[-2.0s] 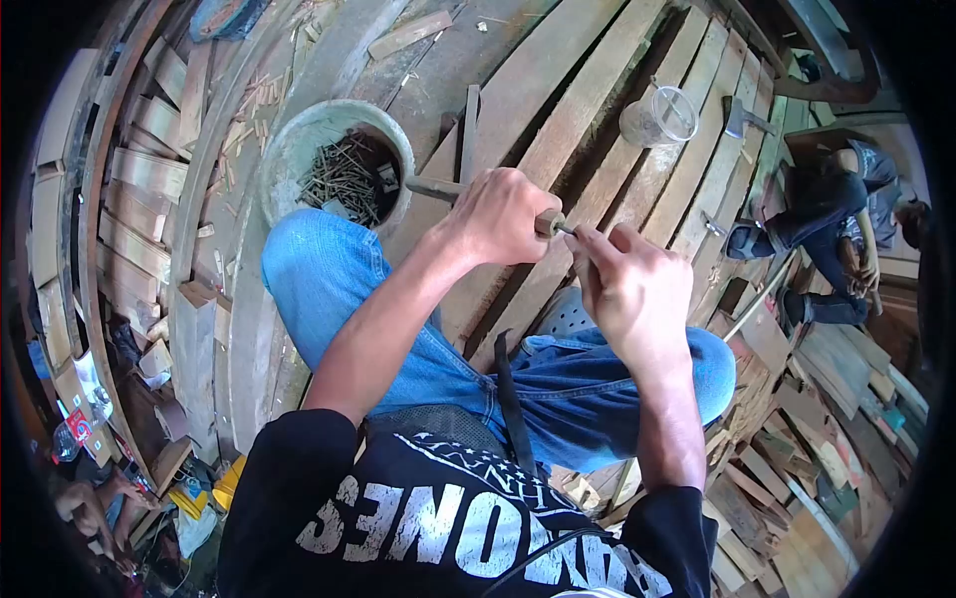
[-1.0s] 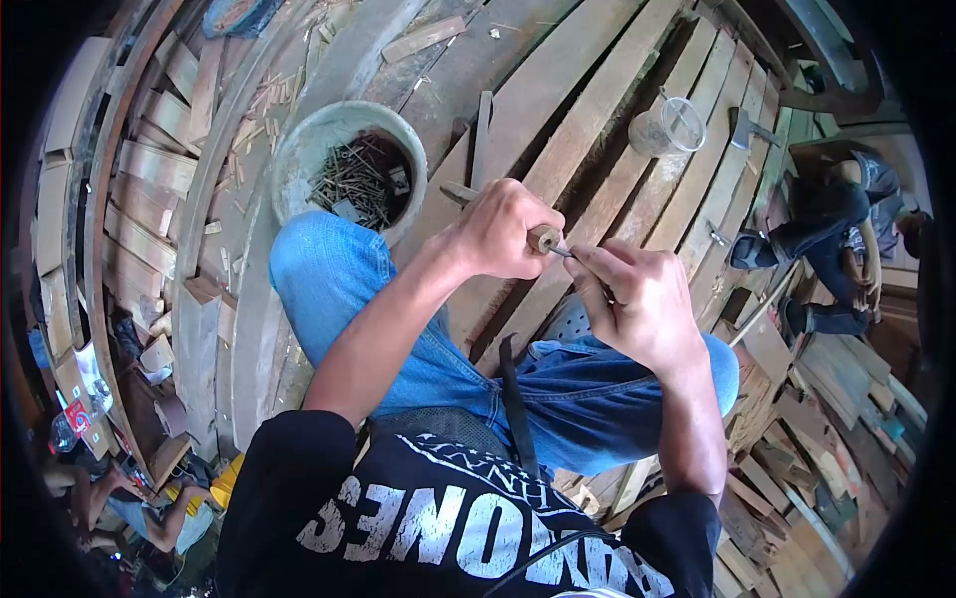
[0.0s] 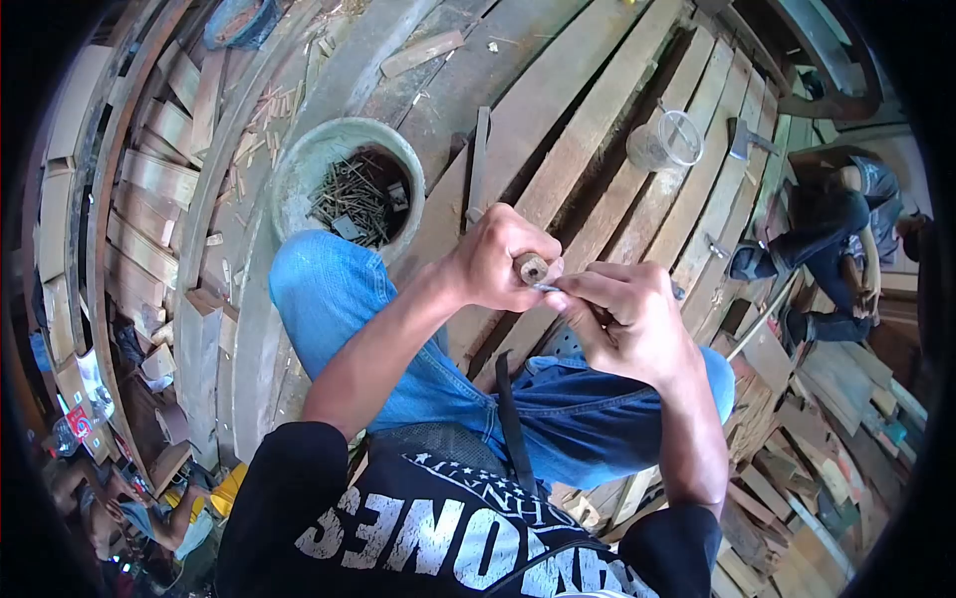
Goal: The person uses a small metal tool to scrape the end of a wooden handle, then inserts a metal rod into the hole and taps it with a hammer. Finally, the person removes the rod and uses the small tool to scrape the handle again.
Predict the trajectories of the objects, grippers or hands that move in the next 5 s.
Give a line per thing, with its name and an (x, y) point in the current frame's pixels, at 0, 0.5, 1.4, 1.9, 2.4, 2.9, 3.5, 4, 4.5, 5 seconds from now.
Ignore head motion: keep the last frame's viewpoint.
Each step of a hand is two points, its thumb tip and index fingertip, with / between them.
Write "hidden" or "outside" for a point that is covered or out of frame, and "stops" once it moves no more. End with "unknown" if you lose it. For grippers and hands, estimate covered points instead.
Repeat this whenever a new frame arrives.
wooden handle with a hole in its end: (508, 247) (486, 230) (497, 243) (476, 237) (491, 253) (498, 250) (477, 242) (507, 254) (489, 256) (466, 251)
thin metal rod with a flat tip: (586, 302) (582, 287) (595, 285) (575, 290) (586, 306) (611, 292) (580, 279) stops
left hand: (560, 280)/(532, 274) (541, 257)/(527, 256) (539, 254)/(514, 258) (544, 277)/(535, 260) (539, 294)/(532, 281) (542, 273)/(507, 271) (542, 260)/(529, 252) (549, 283)/(523, 277) (545, 277)/(534, 271) (536, 267)/(527, 260)
right hand: (565, 313)/(562, 304) (569, 283)/(570, 270) (565, 281)/(573, 273) (565, 296)/(572, 286) (562, 308)/(565, 299) (567, 281)/(571, 277) (572, 274)/(574, 271) (561, 285)/(560, 273) (571, 280)/(575, 270) (570, 288)/(580, 283)

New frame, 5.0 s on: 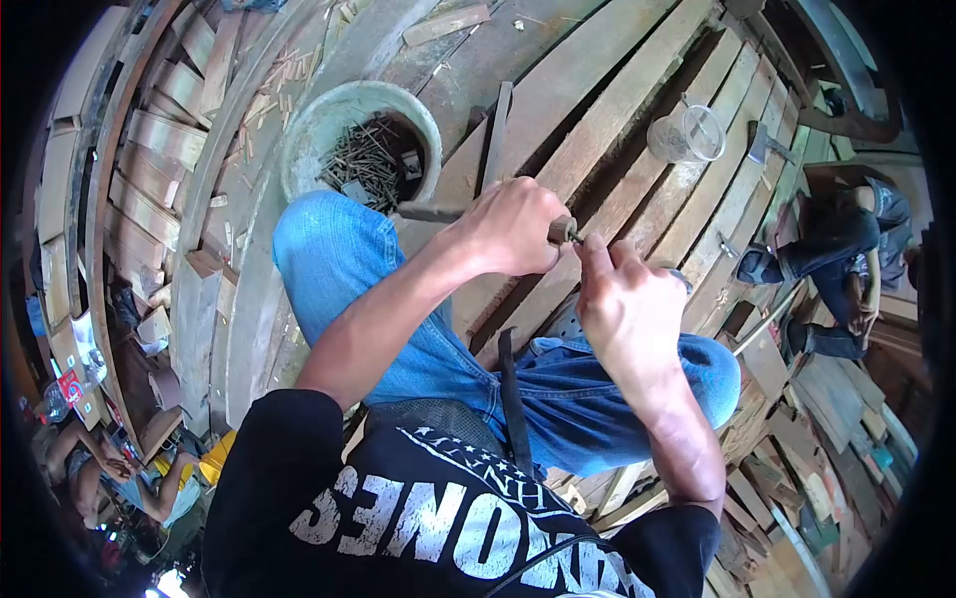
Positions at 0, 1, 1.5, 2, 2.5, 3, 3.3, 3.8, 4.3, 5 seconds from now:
wooden handle with a hole in its end: (485, 220) (480, 219) (478, 208) (471, 212) (473, 206) (475, 204) (477, 195) (492, 165) (483, 165) (549, 209)
thin metal rod with a flat tip: (597, 262) (599, 251) (596, 248) (589, 257) (589, 247) (589, 251) (591, 246) (653, 258) (682, 272) (573, 308)
left hand: (557, 242)/(547, 234) (549, 237)/(544, 230) (552, 230)/(540, 218) (530, 236)/(529, 227) (537, 230)/(531, 218) (534, 228)/(532, 222) (542, 220)/(535, 213) (513, 182)/(499, 186) (510, 96)/(478, 113) (589, 156)/(574, 185)
right hand: (593, 265)/(604, 261) (589, 266)/(591, 258) (596, 256)/(595, 259) (583, 259)/(578, 256) (583, 250)/(578, 247) (576, 250)/(571, 247) (585, 248)/(584, 249) (631, 259)/(627, 255) (652, 255)/(653, 244) (551, 329)/(550, 228)

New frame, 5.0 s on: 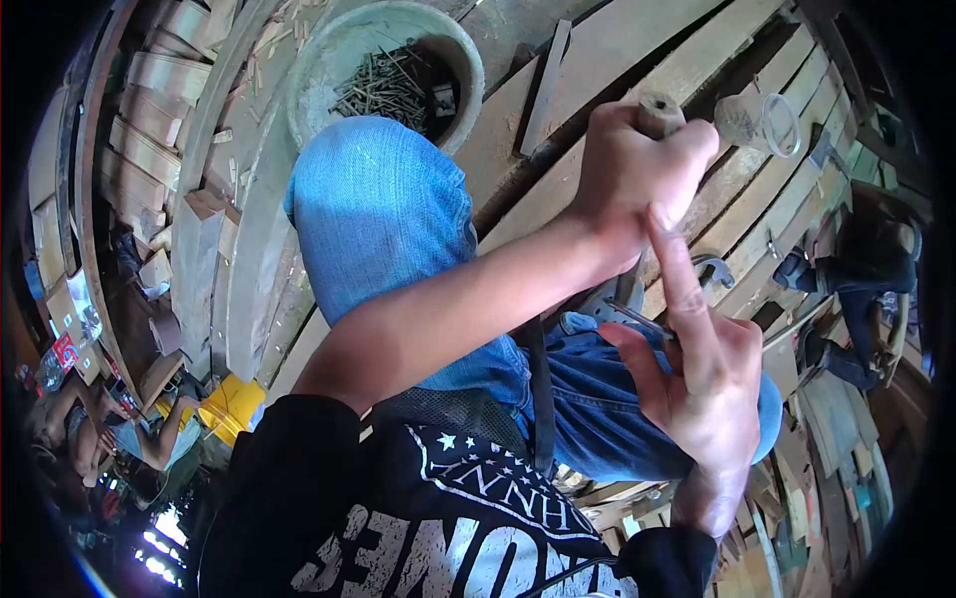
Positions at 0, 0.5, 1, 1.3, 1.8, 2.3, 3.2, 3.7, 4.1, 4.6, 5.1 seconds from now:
wooden handle with a hole in its end: (644, 187) (637, 177) (615, 169) (596, 177) (632, 155) (636, 194) (630, 182) (533, 210) (521, 210) (523, 215) (538, 219)
thin metal rod with a flat tip: (662, 332) (672, 345) (682, 359) (700, 351) (731, 337) (762, 321) (771, 297) (718, 319) (705, 318) (710, 325) (712, 319)
left hand: (705, 132)/(684, 165) (704, 136)/(680, 171) (710, 148)/(671, 170) (706, 166)/(675, 177) (700, 162)/(663, 182) (721, 233)/(698, 234) (679, 227)/(716, 205) (606, 240)/(603, 227) (581, 244)/(584, 228) (592, 247)/(588, 240) (603, 254)/(602, 237)
right hand: (621, 344)/(658, 222) (603, 342)/(607, 238) (606, 378)/(656, 254) (592, 401)/(582, 309) (587, 403)/(598, 297) (748, 317)/(751, 280) (761, 291)/(765, 272) (692, 305)/(720, 327) (679, 309)/(698, 321) (685, 313)/(694, 325) (703, 319)/(712, 326)

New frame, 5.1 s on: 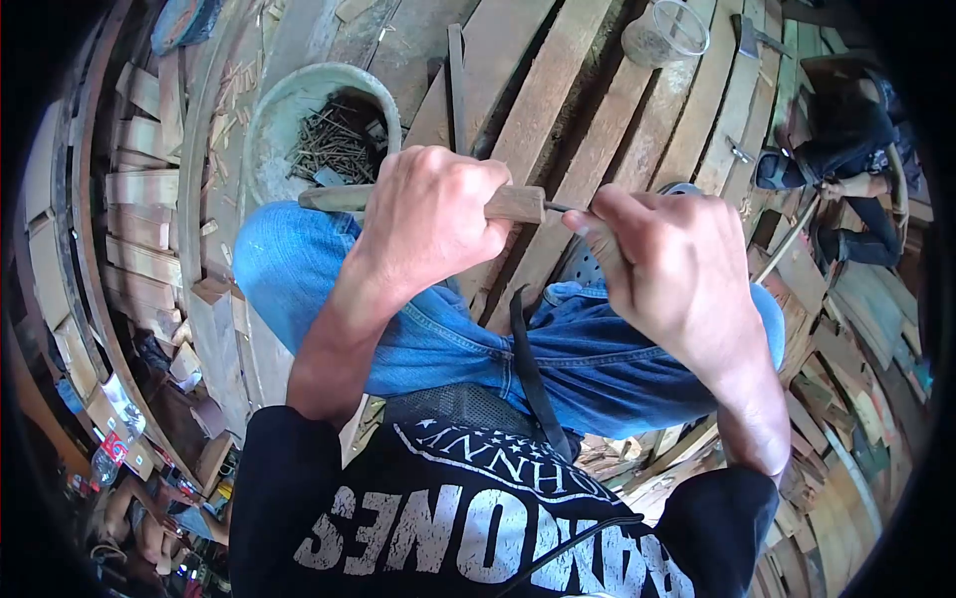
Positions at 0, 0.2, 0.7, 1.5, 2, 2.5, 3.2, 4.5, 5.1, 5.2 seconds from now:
wooden handle with a hole in its end: (424, 200) (424, 203) (423, 196) (440, 234) (485, 207) (486, 199) (439, 195) (472, 183) (444, 183) (439, 181)
thin metal rod with a flat tip: (609, 220) (606, 226) (600, 213) (613, 252) (645, 246) (641, 258) (612, 218) (616, 210) (607, 219) (604, 218)
left hand: (495, 208)/(488, 193) (501, 209)/(492, 192) (486, 198)/(494, 179) (539, 253)/(452, 250) (558, 213)/(512, 204) (578, 194)/(519, 201) (528, 148)/(496, 181) (554, 152)/(492, 187) (532, 154)/(493, 174) (531, 151)/(495, 172)
right hand: (596, 223)/(615, 228) (595, 232)/(613, 235) (583, 219)/(594, 214) (539, 263)/(582, 259) (587, 235)/(614, 236) (591, 248)/(622, 265) (576, 213)/(620, 236) (595, 218)/(600, 209) (570, 210)/(604, 219) (569, 209)/(603, 221)

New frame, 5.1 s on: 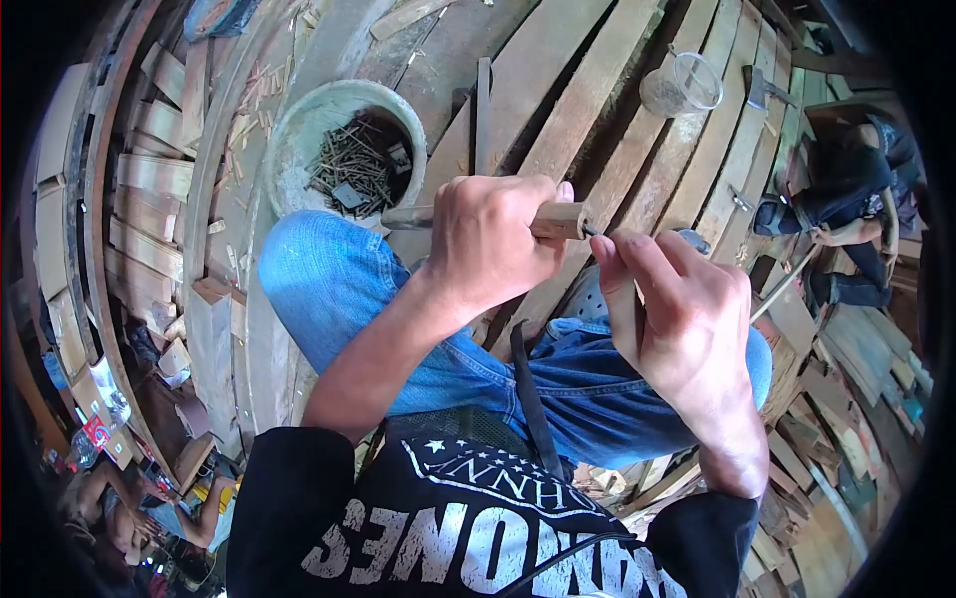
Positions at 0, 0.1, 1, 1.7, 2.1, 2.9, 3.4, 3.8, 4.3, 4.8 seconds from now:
wooden handle with a hole in its end: (487, 218) (483, 216) (489, 188) (509, 204) (519, 213) (534, 229) (535, 230) (536, 229) (557, 199) (526, 202)
thin metal rod with a flat tip: (635, 266) (632, 265) (675, 201) (676, 174) (656, 168) (669, 167) (669, 168) (664, 170) (668, 167) (740, 219)
left hand: (569, 201)/(533, 215) (568, 199)/(536, 214) (545, 147)/(504, 191) unknown
right hand: (605, 256)/(632, 266) (605, 256)/(631, 267) (620, 188)/(639, 194) (684, 170)/(682, 165) (645, 169)/(654, 154) (656, 157)/(658, 152) (651, 153)/(655, 153) (646, 163)/(646, 156) (647, 160)/(669, 178) (732, 247)/(739, 235)

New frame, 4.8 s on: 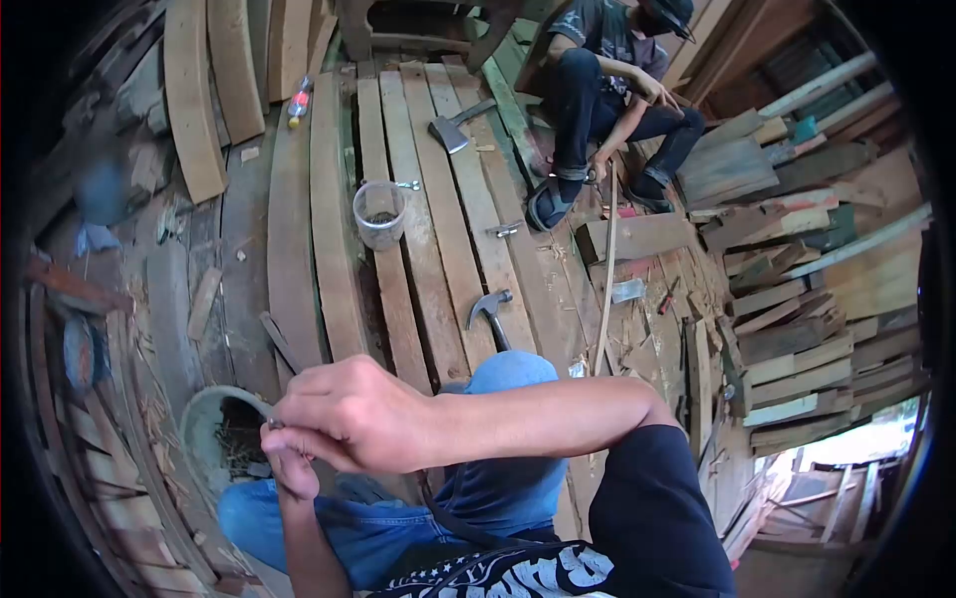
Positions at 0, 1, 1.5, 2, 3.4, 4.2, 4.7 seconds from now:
wooden handle with a hole in its end: (287, 441) (308, 422) (296, 438) (293, 458) (313, 458) (309, 448) (297, 455)
thin metal rod with a flat tip: (278, 425) (359, 402) (334, 392) (317, 417) (312, 416) (335, 379) (344, 420)
left hand: (277, 436)/(309, 431) (274, 416)/(304, 399) (285, 399)/(326, 420) (275, 411)/(332, 436) (308, 406)/(332, 471) (288, 428)/(353, 444) (344, 436)/(307, 437)
right hand: (281, 441)/(289, 427) (354, 422)/(352, 407) (324, 399)/(327, 390) (305, 424)/(308, 411) (302, 426)/(310, 416) (321, 348)/(327, 365) (320, 433)/(345, 431)

